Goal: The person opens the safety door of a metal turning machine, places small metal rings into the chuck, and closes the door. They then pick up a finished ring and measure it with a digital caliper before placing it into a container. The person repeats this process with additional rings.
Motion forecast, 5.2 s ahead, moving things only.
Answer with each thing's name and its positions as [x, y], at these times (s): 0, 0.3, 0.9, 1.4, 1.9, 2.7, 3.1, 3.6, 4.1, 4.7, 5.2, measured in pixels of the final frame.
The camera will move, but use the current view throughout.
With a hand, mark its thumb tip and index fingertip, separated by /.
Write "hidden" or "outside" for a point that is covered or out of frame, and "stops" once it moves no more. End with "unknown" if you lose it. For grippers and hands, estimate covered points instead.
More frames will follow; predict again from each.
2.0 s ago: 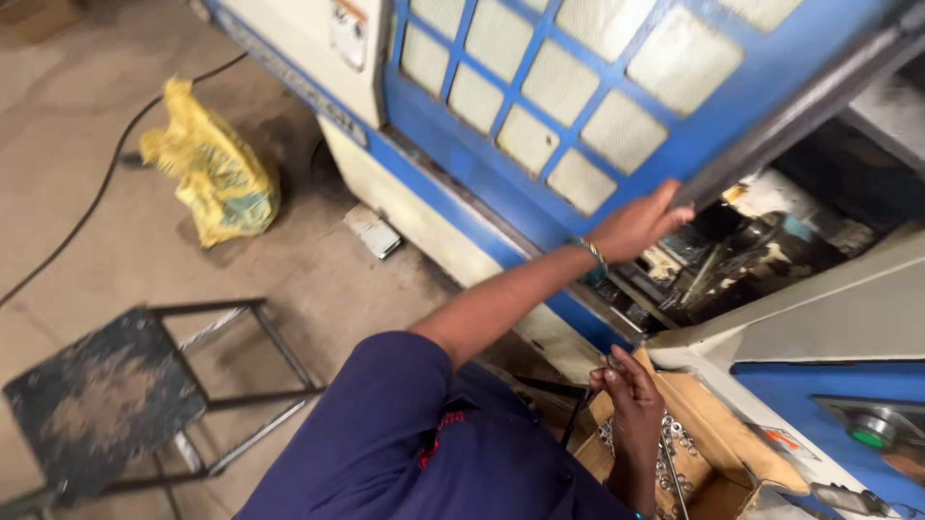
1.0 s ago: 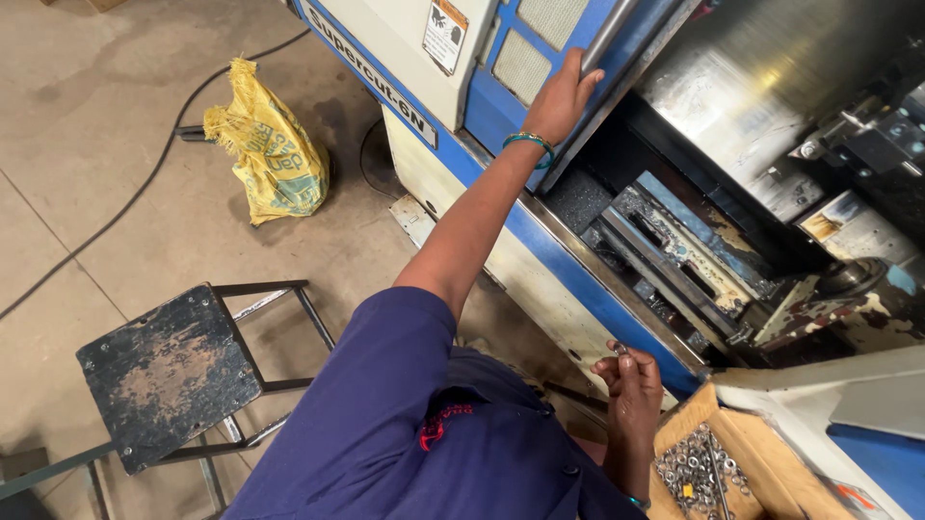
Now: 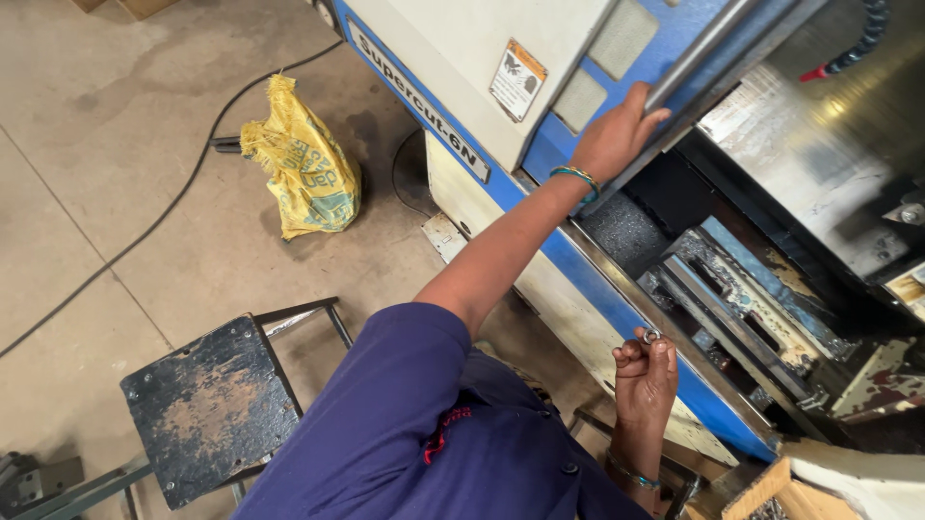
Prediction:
blue sliding safety door: [629, 79] [639, 69] [621, 82] [647, 28] [605, 56] [613, 45] [610, 46] [601, 53] stops
small metal ring: [652, 337] [650, 324] [716, 249] [712, 179] [705, 157] [695, 122] [699, 119] [706, 135] [697, 133] [691, 120] [691, 119]
small shiny metal ring: hidden hidden hidden hidden hidden [691, 112] [691, 112] [723, 131] [699, 138] [688, 129] [689, 126]
left hand: [677, 106]/[655, 88] [674, 113]/[655, 100] [621, 132]/[605, 112] [627, 122]/[603, 106] [595, 107]/[570, 88] [590, 75]/[563, 69] [591, 76]/[563, 70] [579, 84]/[553, 77] [577, 85]/[552, 81] [583, 80]/[556, 78] [583, 79]/[558, 76]
right hand: [666, 339]/[650, 338] [667, 326]/[650, 325] [730, 252]/[719, 246] [725, 164]/[714, 165] [702, 141]/[708, 137] [696, 106]/[708, 105] [696, 103]/[708, 102] [720, 122]/[720, 122] [717, 110]/[708, 110] [698, 99]/[694, 100] [701, 95]/[696, 93]

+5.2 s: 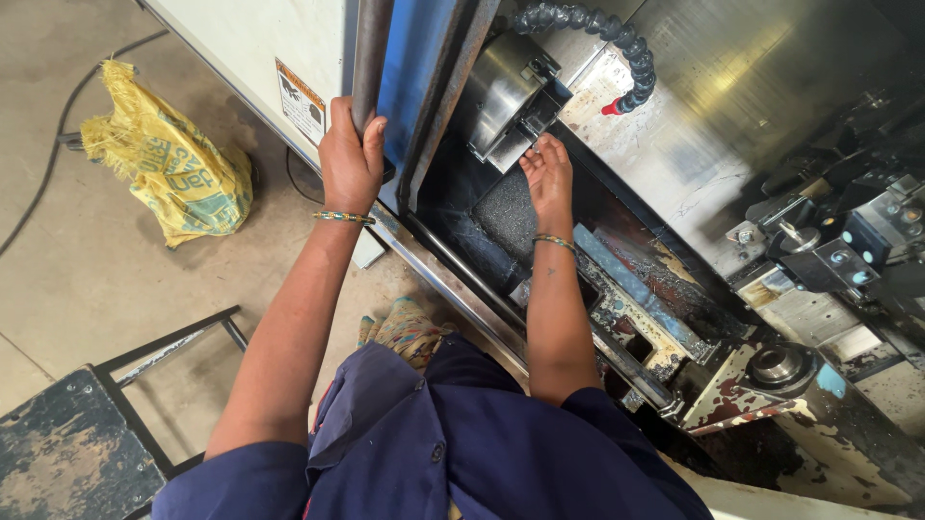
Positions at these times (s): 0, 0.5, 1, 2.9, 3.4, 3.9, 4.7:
blue sliding safety door: [405, 79] [400, 78] [389, 89] hidden hidden [463, 268] [477, 270]
small metal ring: [536, 142] [567, 163] [556, 198] outside hidden hidden hidden
right hand: [541, 116]/[542, 110] [567, 150]/[572, 137] [559, 191]/[556, 189] outside outside outside outside

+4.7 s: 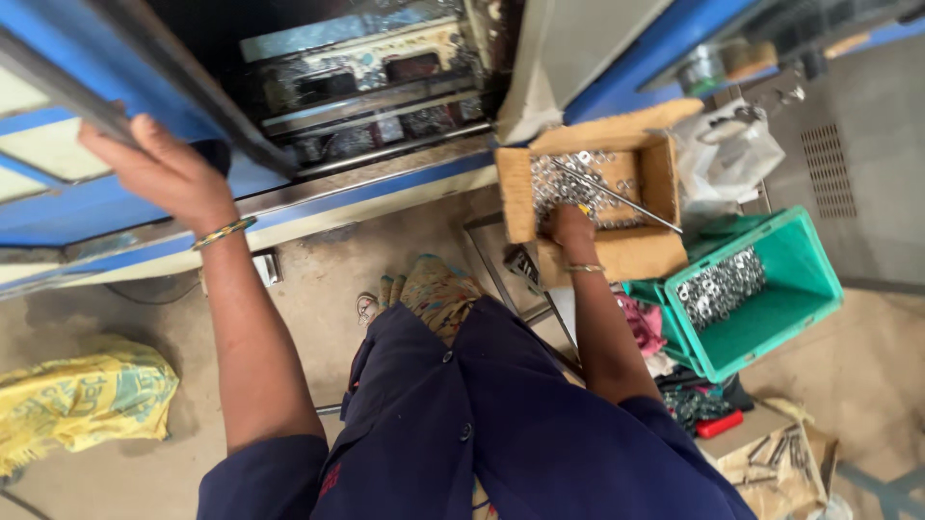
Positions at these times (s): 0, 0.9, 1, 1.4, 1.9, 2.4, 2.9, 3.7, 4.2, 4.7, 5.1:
blue sliding safety door: [94, 137] outside outside outside outside outside outside outside outside outside outside
small metal ring: hidden [351, 209] [324, 197] [236, 102] [136, 4] [94, 7] [95, 13] [100, 12] [111, 16] stops
left hand: [136, 118]/[94, 103] outside outside outside outside outside outside outside outside outside outside
right hand: [541, 216]/[549, 212] [360, 208]/[351, 194] [336, 201]/[325, 186] [245, 105]/[243, 103] outside/[140, 4] outside [86, 4]/[93, 8] [96, 8]/[102, 7] [102, 3]/[112, 10] [94, 4]/[104, 5] [115, 17]/[109, 12]

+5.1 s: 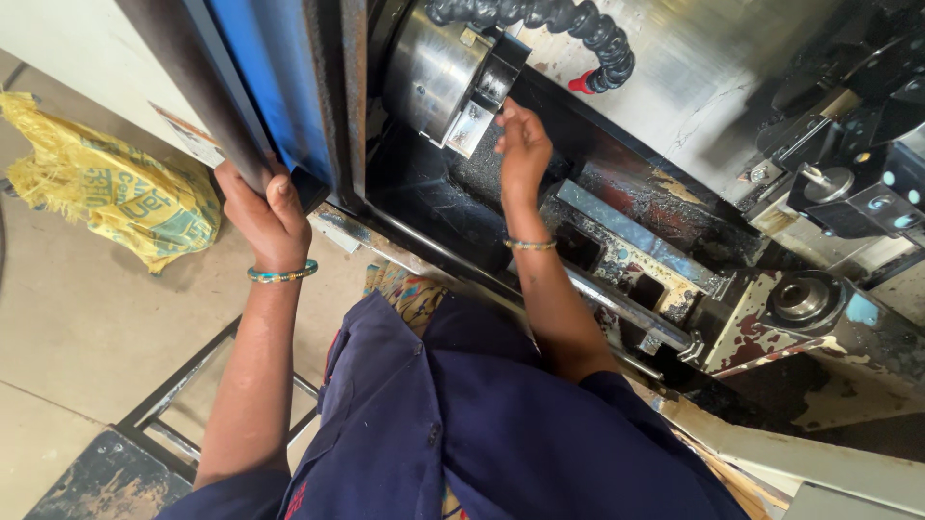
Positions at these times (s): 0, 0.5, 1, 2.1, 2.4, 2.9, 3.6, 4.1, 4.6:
blue sliding safety door: [267, 87] [254, 54] [256, 42] [257, 76] [270, 97] [353, 191] [555, 398] [669, 470] outside
left hand: [281, 177]/[259, 160] [283, 186]/[260, 173] [287, 192]/[264, 182] [281, 182]/[261, 164] [289, 180]/[270, 166] [372, 229]/[365, 210] [561, 329]/[563, 310] [648, 382]/[649, 357] [697, 401]/[701, 373]
right hand: [505, 111]/[502, 100] [494, 144]/[501, 106] [501, 146]/[500, 107] [502, 148]/[503, 107] [484, 144]/[500, 98] [534, 270]/[537, 253] outside outside outside

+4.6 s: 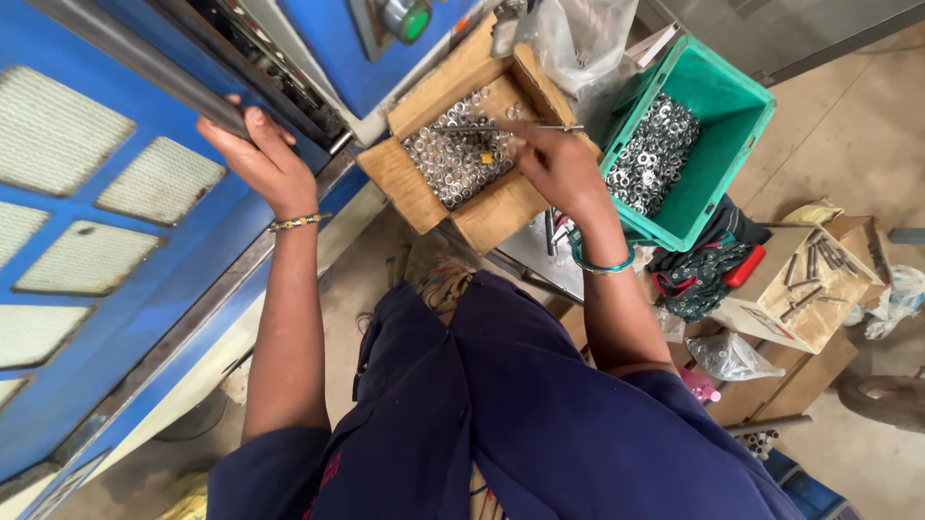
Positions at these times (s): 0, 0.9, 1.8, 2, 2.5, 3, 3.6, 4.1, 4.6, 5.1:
blue sliding safety door: [116, 224] [210, 233] [206, 193] stops
small shiny metal ring: hidden hidden [472, 264] [469, 273] hidden hidden [567, 256] [579, 261] [592, 266] [588, 243]
left hand: [250, 110]/[224, 95] [313, 152]/[245, 145] [474, 269]/[480, 266] [468, 273]/[473, 270] [455, 270]/[463, 284] [481, 263]/[495, 270] [551, 250]/[564, 259] [567, 256]/[579, 260] [580, 254]/[588, 263] [575, 236]/[584, 250]
right hand: [520, 156]/[505, 122] [531, 222]/[533, 225] [485, 266]/[485, 257] [474, 282]/[479, 267] [467, 285]/[479, 287] [499, 279]/[505, 273] [576, 257]/[574, 250] [582, 258]/[579, 251] [598, 265]/[595, 256] [588, 254]/[595, 243]

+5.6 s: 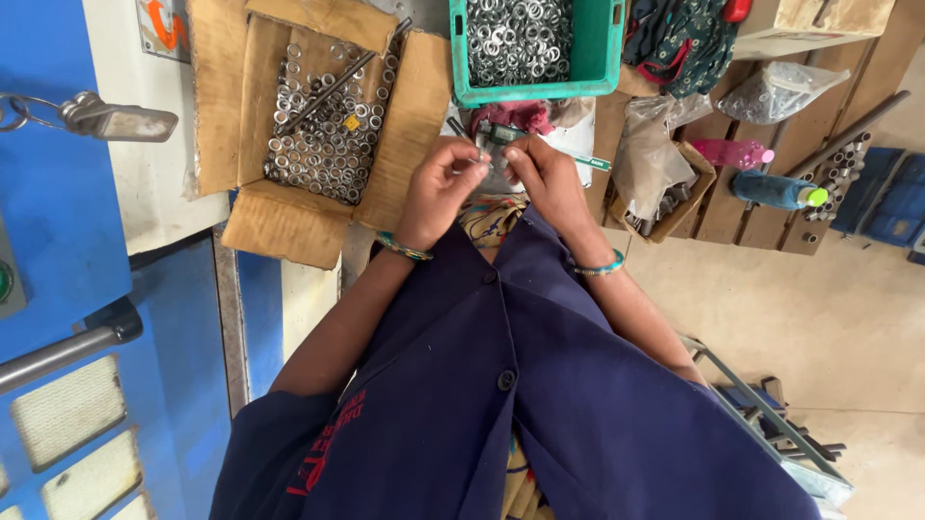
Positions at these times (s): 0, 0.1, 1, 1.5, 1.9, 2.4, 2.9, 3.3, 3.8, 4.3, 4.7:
small shiny metal ring: [484, 157] [472, 149] [433, 169] [438, 170] [441, 175] [458, 188] [507, 234] [539, 269] [557, 273] [552, 266] [536, 258]
short steel plug gauge: [460, 130] [461, 133] [471, 159] [500, 167] [493, 195] [481, 200] [519, 226] [549, 245] [549, 248] [541, 243] [542, 241]
left hand: [481, 169]/[481, 159] [467, 162]/[470, 155] [420, 165]/[429, 167] [422, 166]/[435, 169] [425, 174]/[442, 160] [446, 188]/[463, 174] [502, 247]/[517, 215] [540, 288]/[552, 255] [560, 294]/[565, 261] [553, 286]/[571, 253] [549, 277]/[548, 248]
right hand: [512, 153]/[510, 153] [519, 151]/[520, 146] [466, 178]/[475, 172] [514, 196]/[490, 186] [496, 217]/[490, 197] [480, 222]/[485, 197] [537, 237]/[515, 249] [534, 262]/[521, 252] [532, 246]/[526, 251] [569, 258]/[522, 253] [538, 263]/[536, 240]

